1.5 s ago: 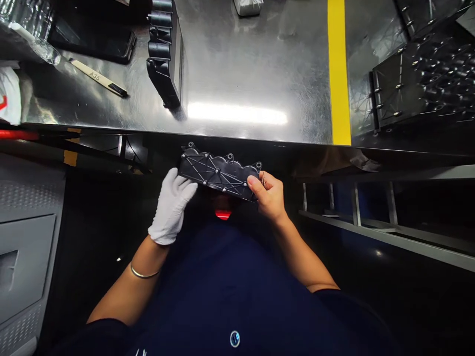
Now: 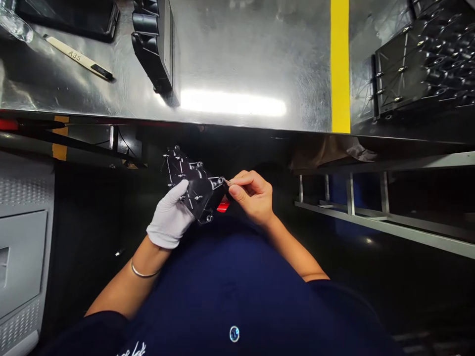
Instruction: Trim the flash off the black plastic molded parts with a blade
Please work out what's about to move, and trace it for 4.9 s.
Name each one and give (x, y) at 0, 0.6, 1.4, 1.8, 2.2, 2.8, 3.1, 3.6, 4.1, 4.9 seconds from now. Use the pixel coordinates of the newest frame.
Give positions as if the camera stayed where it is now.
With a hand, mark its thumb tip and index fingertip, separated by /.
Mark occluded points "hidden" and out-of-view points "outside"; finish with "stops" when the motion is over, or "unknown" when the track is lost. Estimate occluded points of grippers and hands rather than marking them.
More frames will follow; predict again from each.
black plastic molded part: (194, 186) (187, 189) (198, 188) (200, 187) (202, 207) (213, 164) (184, 176) (193, 184) (195, 187) (198, 188)
thin trimming blade: (236, 185) (231, 212) (242, 202) (242, 195) (266, 171) (266, 177) (236, 193) (239, 193) (227, 198) (233, 189)
left hand: (190, 180)/(195, 175) (193, 205)/(201, 184) (198, 189)/(205, 182) (200, 186)/(205, 182) (199, 184)/(214, 195) (170, 169)/(192, 180) (188, 172)/(194, 165) (189, 178)/(194, 167) (198, 188)/(202, 175) (196, 181)/(200, 173)
right hand: (231, 190)/(232, 189) (230, 236)/(232, 221) (225, 215)/(242, 210) (226, 212)/(242, 206) (245, 191)/(248, 154) (241, 179)/(247, 162) (219, 196)/(218, 182) (226, 184)/(228, 190) (217, 222)/(229, 203) (220, 197)/(237, 195)

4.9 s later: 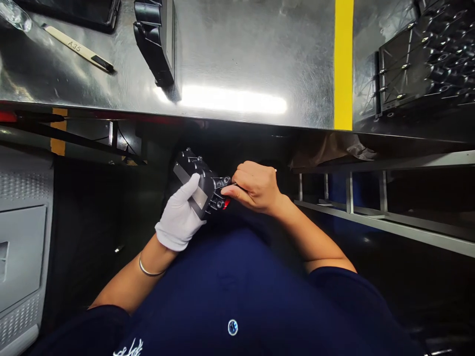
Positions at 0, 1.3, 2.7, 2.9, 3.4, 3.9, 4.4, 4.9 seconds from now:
black plastic molded part: (199, 183) (190, 172) (194, 178) (192, 178) (181, 173) (167, 169) (163, 166) (173, 169)
thin trimming blade: (235, 184) (225, 171) (232, 179) (232, 179) (240, 173) (231, 183) (231, 185) (235, 166)
left hand: (197, 177)/(201, 169) (186, 172)/(188, 168) (191, 172)/(196, 162) (191, 176)/(193, 158) (193, 178)/(191, 165) (199, 180)/(184, 156) (199, 182)/(181, 154) (202, 181)/(195, 171)
right hand: (222, 192)/(237, 190) (225, 174)/(220, 180) (230, 180)/(225, 186) (230, 180)/(226, 187) (240, 173)/(233, 183) (229, 185)/(229, 197) (230, 186)/(227, 197) (236, 167)/(232, 170)

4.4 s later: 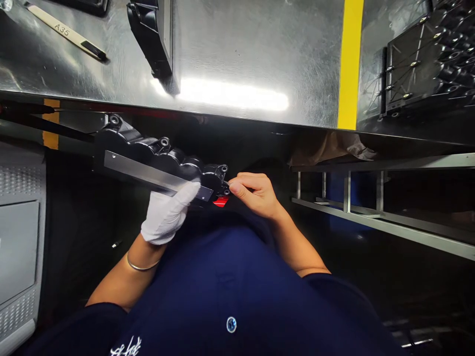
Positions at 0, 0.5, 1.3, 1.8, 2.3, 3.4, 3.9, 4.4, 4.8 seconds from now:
black plastic molded part: (160, 164) (170, 168) (167, 169) (185, 177) (201, 184) (202, 183) (221, 193) (204, 190) (214, 208)
thin trimming blade: (230, 184) (235, 164) (249, 189) (282, 167) (281, 167) (282, 166) (264, 192) (255, 190) (245, 193)
left hand: (197, 181)/(179, 151) (200, 180)/(194, 169) (203, 179)/(200, 168) unknown
right hand: (229, 186)/(226, 197) (235, 166)/(232, 169) (228, 184)/(230, 193) (228, 219)/(244, 191) (226, 220)/(244, 194) (226, 216)/(251, 197) (228, 217)/(222, 184) (230, 188)/(223, 182) (223, 187)/(220, 191)

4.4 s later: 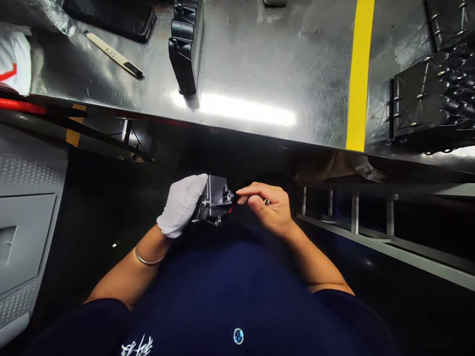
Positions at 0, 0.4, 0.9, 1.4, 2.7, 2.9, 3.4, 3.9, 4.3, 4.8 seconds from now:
black plastic molded part: (215, 198) (223, 215) (221, 214) (220, 211) (220, 205) (220, 203) (217, 202) (217, 206) (217, 198) (223, 196)
thin trimming blade: (265, 202) (254, 204) (236, 200) (243, 207) (243, 202) (243, 198) (245, 189) (266, 196) (243, 194) (242, 201)
left hand: (211, 178)/(205, 197) (224, 196)/(209, 210) (217, 189)/(202, 207) (220, 187)/(206, 204) (218, 180)/(201, 201) (216, 178)/(201, 200) (220, 175)/(222, 192) (218, 173)/(220, 191) (213, 171)/(215, 189) (215, 175)/(204, 195)
right hand: (242, 198)/(234, 192) (234, 196)/(230, 199) (238, 199)/(239, 213) (244, 204)/(243, 218) (228, 216)/(247, 212) (229, 210)/(243, 207) (248, 193)/(244, 202) (245, 188)/(240, 194) (244, 194)/(238, 203) (242, 203)/(247, 219)

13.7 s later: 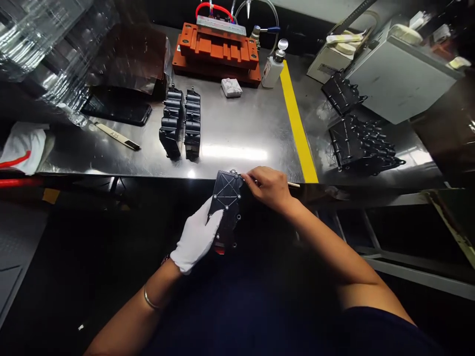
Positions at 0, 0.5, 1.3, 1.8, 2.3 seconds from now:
black plastic molded part: (226, 208) (222, 202) (223, 198) stops
thin trimming blade: (269, 180) (268, 186) (269, 189) (268, 193) (265, 203)
right hand: (244, 173)/(249, 180) (245, 181)/(249, 186) (243, 187)/(247, 192) (244, 187)/(247, 192) (243, 194)/(244, 200)

